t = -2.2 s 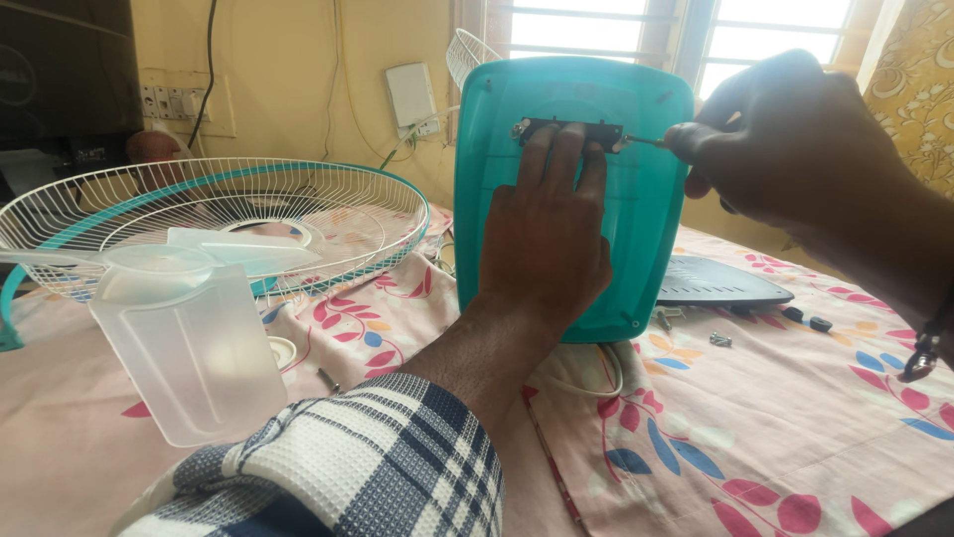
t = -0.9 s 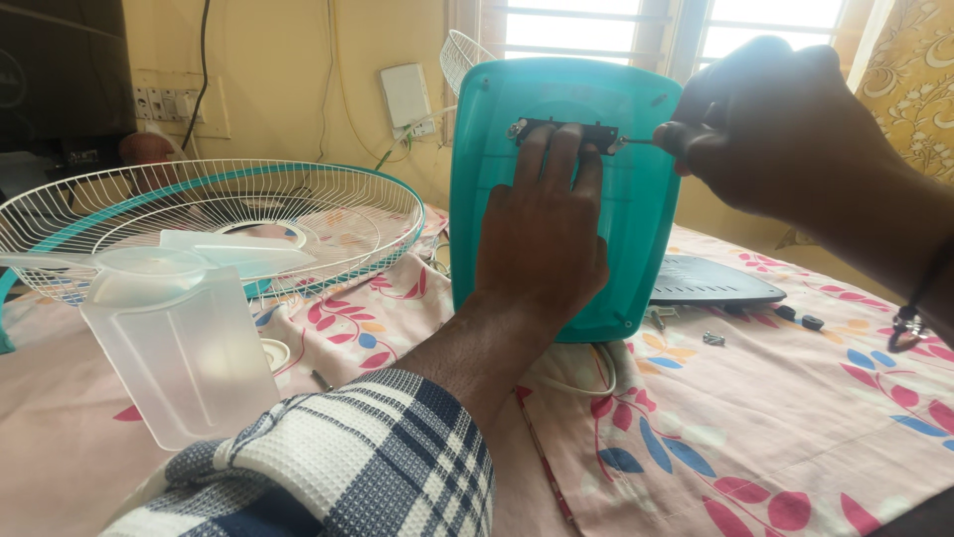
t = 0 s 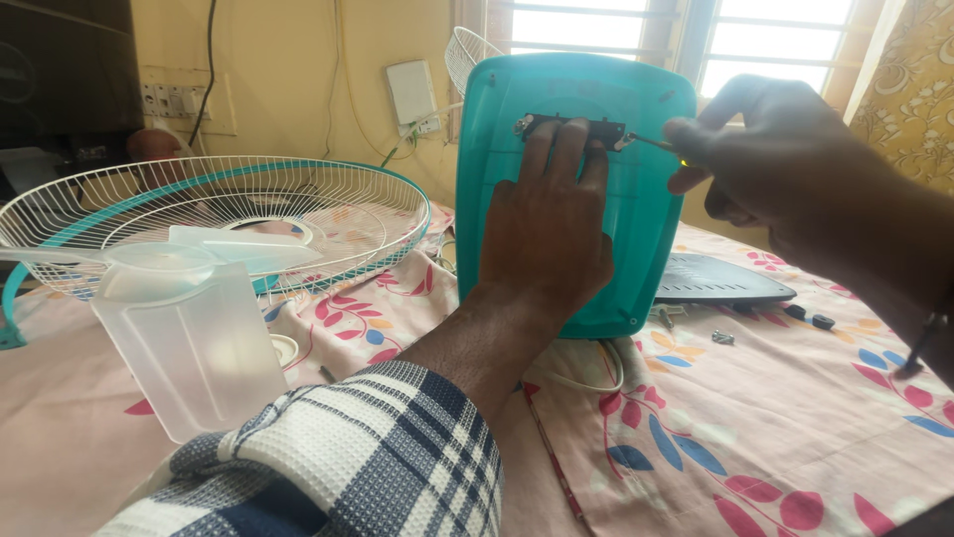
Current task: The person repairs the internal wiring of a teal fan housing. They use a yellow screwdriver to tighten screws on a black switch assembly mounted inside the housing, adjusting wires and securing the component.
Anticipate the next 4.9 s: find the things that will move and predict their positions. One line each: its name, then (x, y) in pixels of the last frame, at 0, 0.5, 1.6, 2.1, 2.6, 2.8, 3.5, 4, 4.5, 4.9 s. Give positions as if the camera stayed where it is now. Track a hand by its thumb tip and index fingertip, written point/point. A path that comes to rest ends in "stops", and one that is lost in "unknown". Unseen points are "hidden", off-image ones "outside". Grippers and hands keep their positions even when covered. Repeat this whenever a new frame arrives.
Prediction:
yellow screwdriver: (681, 154) (672, 147) (660, 159) (675, 162) (674, 175) (673, 165) (657, 153) (651, 153) (640, 157) (659, 160)
right hand: (679, 135)/(686, 144) (667, 171)/(702, 155) (665, 151)/(668, 167) (672, 177)/(673, 151) (673, 196)/(668, 169) (658, 180)/(666, 161) (656, 163)/(658, 160) (646, 154)/(657, 166) (627, 160)/(641, 172) (644, 173)/(650, 151)

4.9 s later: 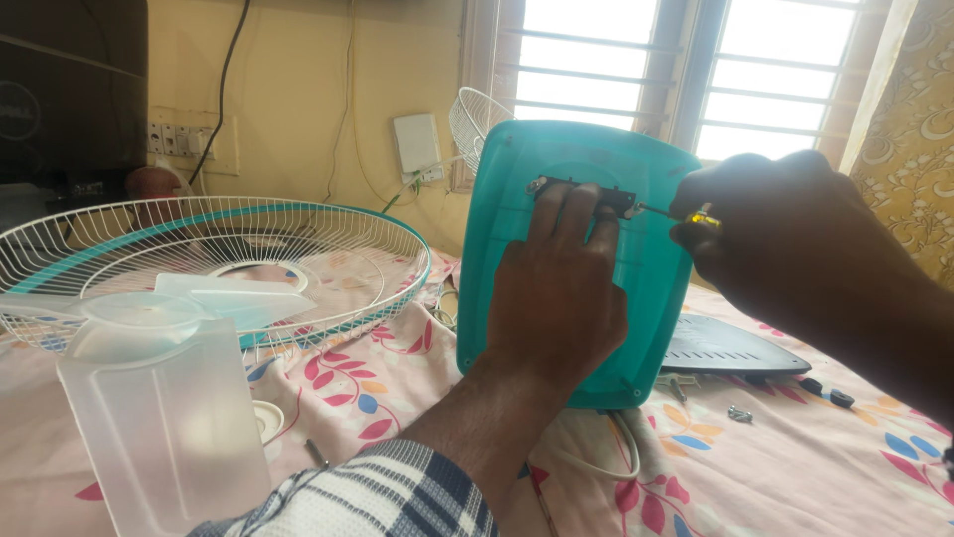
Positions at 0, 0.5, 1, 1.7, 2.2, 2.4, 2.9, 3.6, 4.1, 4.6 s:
yellow screwdriver: (692, 219) (684, 209) (685, 218) (694, 224) (688, 219) (677, 215) (678, 219) (671, 224) (638, 187) (627, 191)
left hand: (593, 278)/(603, 216) (595, 278)/(600, 213) (595, 277)/(602, 210) (587, 273)/(598, 212) (590, 277)/(600, 213) (590, 279)/(597, 214) (590, 280)/(598, 216) (587, 306)/(600, 212) (512, 206)/(463, 160) (570, 205)/(512, 193)
right hand: (676, 233)/(682, 210) (687, 216)/(678, 224) (683, 215)/(683, 236) (707, 259)/(679, 232) (674, 231)/(692, 226) (675, 229)/(688, 226) (673, 216)/(673, 228) (683, 253)/(677, 247) (649, 196)/(647, 197) (645, 195)/(639, 190)

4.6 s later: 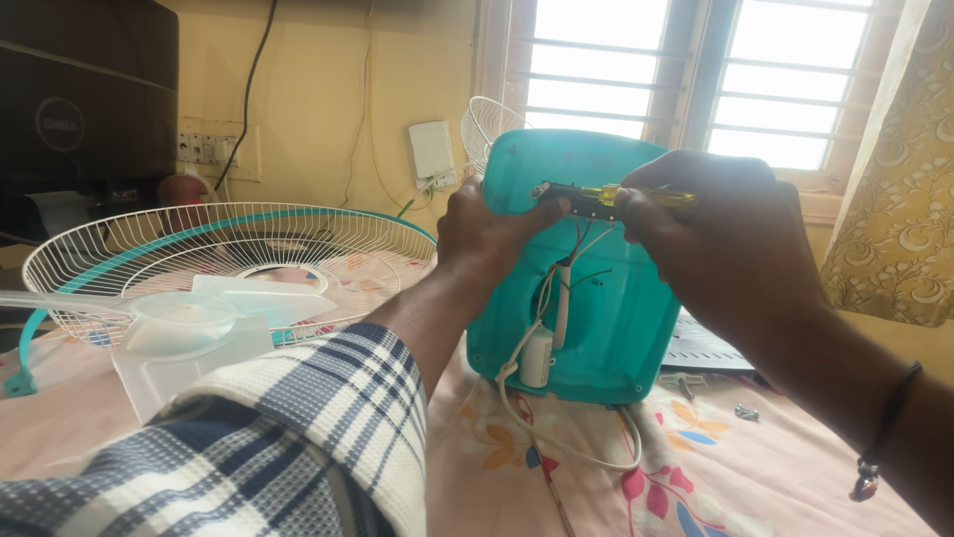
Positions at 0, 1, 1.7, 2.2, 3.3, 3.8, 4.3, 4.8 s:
left hand: (568, 209)/(517, 199) (586, 212)/(538, 227) (603, 214)/(536, 237) (601, 216)/(536, 236) (597, 217)/(541, 230) stops
right hand: (630, 199)/(628, 194) (628, 218)/(627, 205) (621, 207)/(633, 214) (621, 212)/(644, 195) (616, 214)/(637, 193) (604, 190)/(639, 181) (596, 213)/(623, 191) (613, 216)/(621, 191)

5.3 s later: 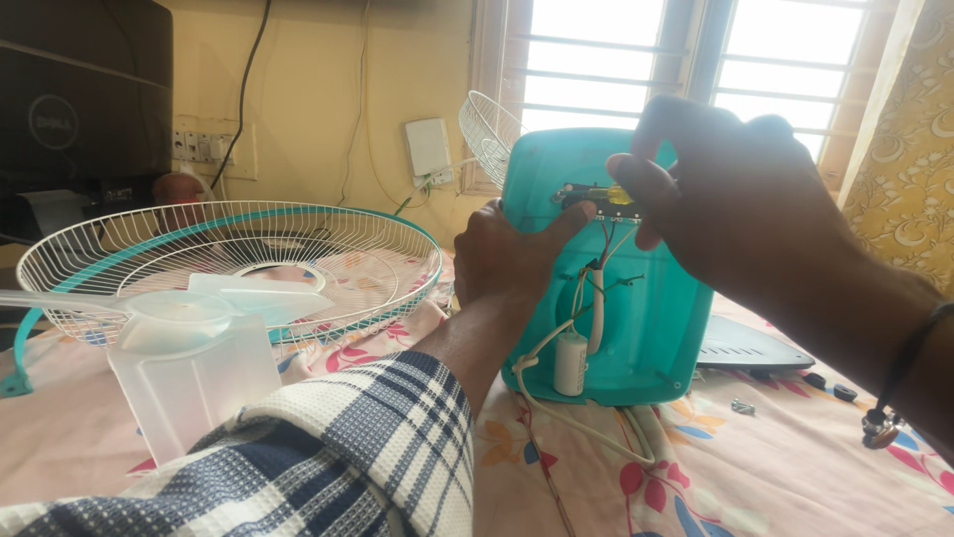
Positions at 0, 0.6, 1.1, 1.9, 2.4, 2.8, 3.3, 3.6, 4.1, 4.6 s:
left hand: (593, 211)/(545, 224) (594, 215)/(518, 209) (594, 203)/(532, 185) (594, 210)/(520, 186) (597, 208)/(518, 186) (596, 211)/(520, 191) (592, 210)/(515, 185) (600, 207)/(511, 184) (595, 208)/(517, 185) (592, 210)/(520, 188)
right hand: (623, 172)/(639, 178) (624, 231)/(642, 203) (606, 206)/(632, 196) (610, 236)/(628, 217) (622, 204)/(646, 199) (613, 195)/(606, 196) (603, 218)/(612, 195) (617, 200)/(628, 187) (609, 179)/(623, 191) (608, 191)/(622, 207)

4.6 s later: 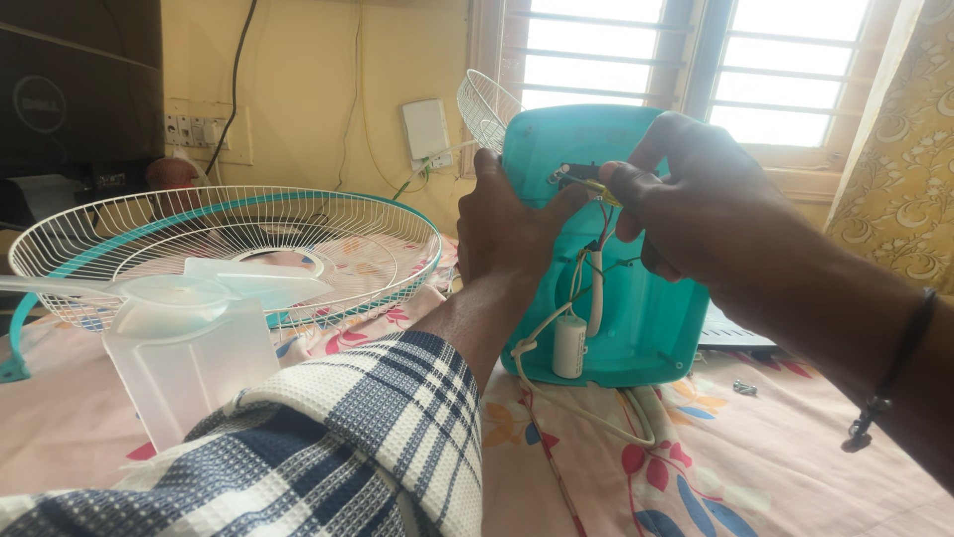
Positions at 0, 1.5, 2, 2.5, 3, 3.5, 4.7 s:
right hand: (609, 171)/(623, 188) (604, 207)/(622, 199) (606, 208)/(631, 203) (611, 185)/(610, 197) (631, 194)/(614, 190) (621, 210)/(631, 197) (598, 182)/(630, 201)

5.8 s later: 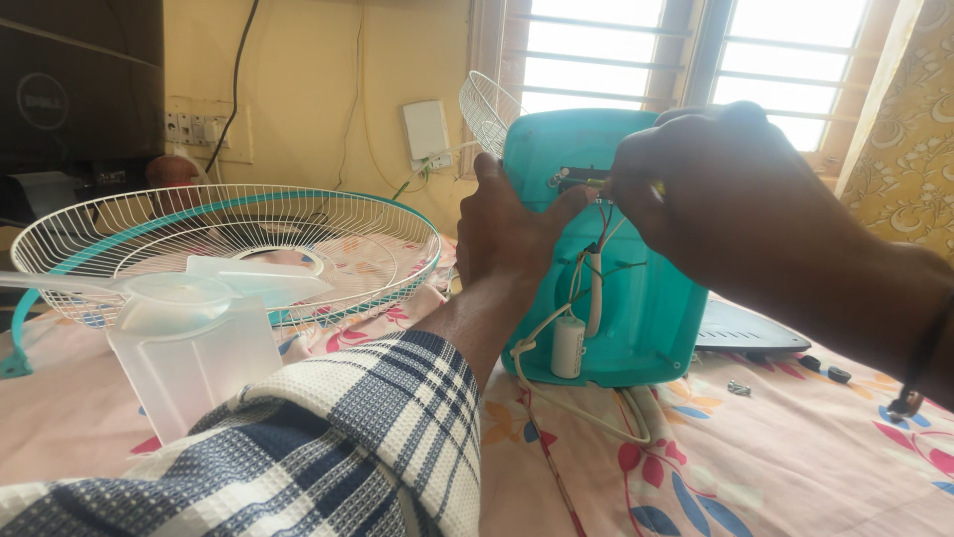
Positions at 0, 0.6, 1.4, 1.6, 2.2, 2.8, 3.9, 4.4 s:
yellow screwdriver: (608, 183) (599, 185) (620, 191) (615, 199) (601, 191) (624, 186) (620, 168) (611, 169)
right hand: (619, 190)/(630, 187) (610, 190)/(600, 174) (609, 206)/(610, 180) (598, 210)/(600, 194) (600, 190)/(608, 203) (623, 210)/(617, 172) (614, 177)/(638, 166) (605, 179)/(629, 154)

